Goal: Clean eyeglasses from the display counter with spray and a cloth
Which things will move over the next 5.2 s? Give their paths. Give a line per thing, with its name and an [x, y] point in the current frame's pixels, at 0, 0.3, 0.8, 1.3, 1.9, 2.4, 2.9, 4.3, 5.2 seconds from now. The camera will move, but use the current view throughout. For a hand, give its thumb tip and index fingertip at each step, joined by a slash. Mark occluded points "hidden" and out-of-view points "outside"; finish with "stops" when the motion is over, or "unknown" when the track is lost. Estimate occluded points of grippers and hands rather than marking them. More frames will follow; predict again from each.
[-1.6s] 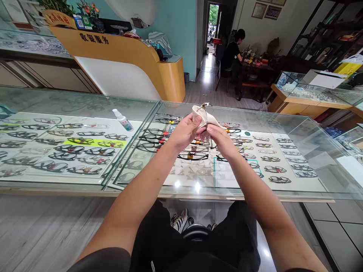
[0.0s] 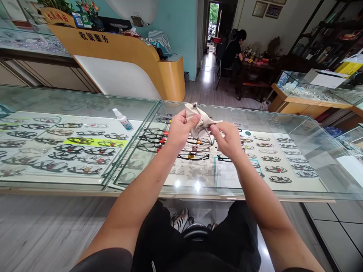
cream cleaning cloth: [199, 119] [207, 129] [207, 127] [201, 119] [197, 118] [199, 118] [203, 125] [177, 115] [178, 114]
thin metal-framed eyeglasses: [203, 126] [210, 128] [208, 129] [203, 126] [201, 125] [202, 125] [219, 120] [176, 94] [177, 95]
left hand: [203, 115]/[199, 115] [214, 128]/[209, 125] [213, 124]/[208, 123] [206, 117]/[204, 117] [199, 112]/[200, 121] [203, 115]/[201, 121] [201, 112]/[206, 124] [171, 88]/[177, 107] [174, 90]/[178, 107]
right hand: [211, 126]/[209, 134] [216, 121]/[215, 129] [219, 121]/[214, 126] [205, 131]/[204, 133] [203, 133]/[199, 137] [202, 133]/[198, 138] [222, 121]/[215, 124] [202, 139]/[196, 137] [198, 140]/[195, 138]

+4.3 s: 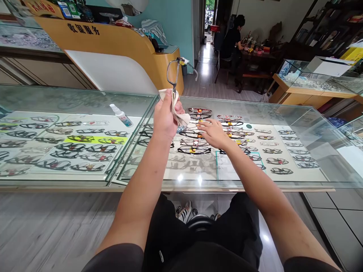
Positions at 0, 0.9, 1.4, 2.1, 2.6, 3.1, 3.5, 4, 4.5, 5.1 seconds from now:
cream cleaning cloth: [176, 107] [177, 107] [201, 117] [207, 120] [208, 122] [203, 112] [194, 130] [187, 145] [199, 136] [204, 137]
thin metal-framed eyeglasses: [174, 85] [175, 86] [209, 100] [216, 110] [217, 111] [235, 103] [220, 107] [206, 122] [209, 119] [212, 118]
left hand: [168, 79]/[175, 99] [172, 81]/[176, 100] [210, 111]/[207, 115] [215, 113]/[213, 119] [219, 118]/[216, 119] [200, 104]/[201, 116] [199, 110]/[200, 120] [201, 124]/[201, 139] [209, 127]/[205, 135] [214, 132]/[213, 132]
right hand: [203, 132]/[197, 131] [198, 134]/[195, 132] [216, 110]/[209, 111] [216, 115]/[213, 119] [217, 111]/[212, 116] [235, 104]/[231, 107] [222, 115]/[215, 113] [212, 126]/[202, 124] [211, 119]/[212, 123] [212, 119]/[209, 121]

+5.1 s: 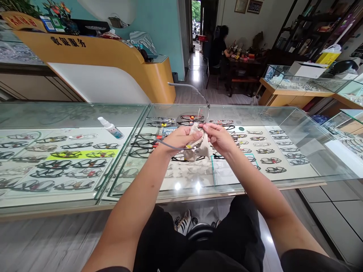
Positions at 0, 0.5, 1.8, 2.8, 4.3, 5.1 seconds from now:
cream cleaning cloth: [197, 144] [196, 141] [204, 143] [193, 126] [195, 130] [193, 129]
thin metal-framed eyeglasses: [203, 125] [205, 122] [205, 123] [204, 127] [202, 133] [202, 134]
left hand: [207, 139]/[206, 138] [207, 128]/[206, 134] [209, 129]/[210, 129] [193, 115]/[199, 119] [200, 126]/[198, 126] [195, 120]/[195, 130]
right hand: [203, 126]/[201, 128] [203, 124]/[201, 126] [206, 123]/[202, 125] [206, 124]/[203, 127] [201, 130]/[200, 135] [200, 129]/[201, 135]

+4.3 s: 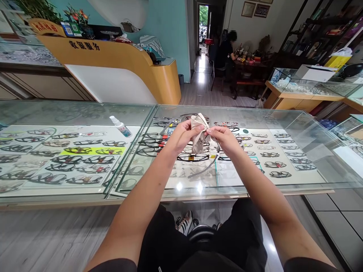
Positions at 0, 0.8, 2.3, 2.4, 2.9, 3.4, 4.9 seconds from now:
cream cleaning cloth: [201, 131] [199, 130] [197, 131] [197, 131] [197, 131] [195, 127] [223, 176]
thin metal-framed eyeglasses: [208, 134] [207, 135] [206, 135] [205, 135] [206, 135] [216, 126] [230, 114]
left hand: [206, 127]/[203, 127] [201, 121]/[200, 131] [206, 125]/[200, 127] [203, 120]/[199, 128] [207, 126]/[200, 127] [193, 113]/[195, 122] [219, 141]/[220, 134]
right hand: [206, 131]/[205, 136] [206, 130]/[206, 136] [205, 129]/[205, 136] [205, 129]/[205, 136] [206, 128]/[205, 135] [216, 121]/[214, 128] [231, 114]/[230, 118]

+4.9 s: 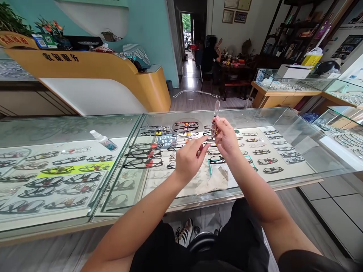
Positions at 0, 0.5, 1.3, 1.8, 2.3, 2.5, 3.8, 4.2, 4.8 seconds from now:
thin metal-framed eyeglasses: [215, 118] [202, 117] [193, 120] [190, 121] [195, 119] [196, 120] [199, 127] [192, 120] [191, 120]
left hand: [207, 146]/[208, 138] [181, 130]/[182, 128] [170, 122]/[172, 123] [167, 122]/[166, 120] [178, 128]/[174, 117] [182, 129]/[174, 117] [196, 135]/[183, 124] [187, 129]/[171, 120] [186, 130]/[169, 118]
right hand: [215, 118]/[216, 122] [217, 120]/[209, 122] [217, 120]/[214, 119] [214, 122]/[208, 121] [219, 122]/[216, 116] [220, 122]/[217, 116] [216, 127]/[217, 114] [205, 130]/[213, 116] [204, 128]/[210, 117]

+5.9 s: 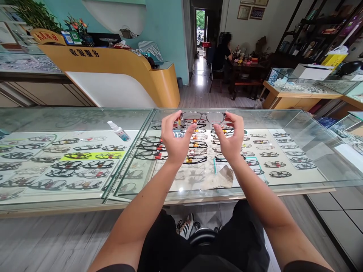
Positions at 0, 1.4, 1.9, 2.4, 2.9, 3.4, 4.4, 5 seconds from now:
right hand: [215, 125]/[224, 113] [215, 126]/[225, 114] [213, 126]/[218, 114] [214, 126]/[220, 115] [215, 126]/[225, 115] [216, 126]/[225, 113] [216, 127]/[223, 111] [228, 123]/[225, 113]

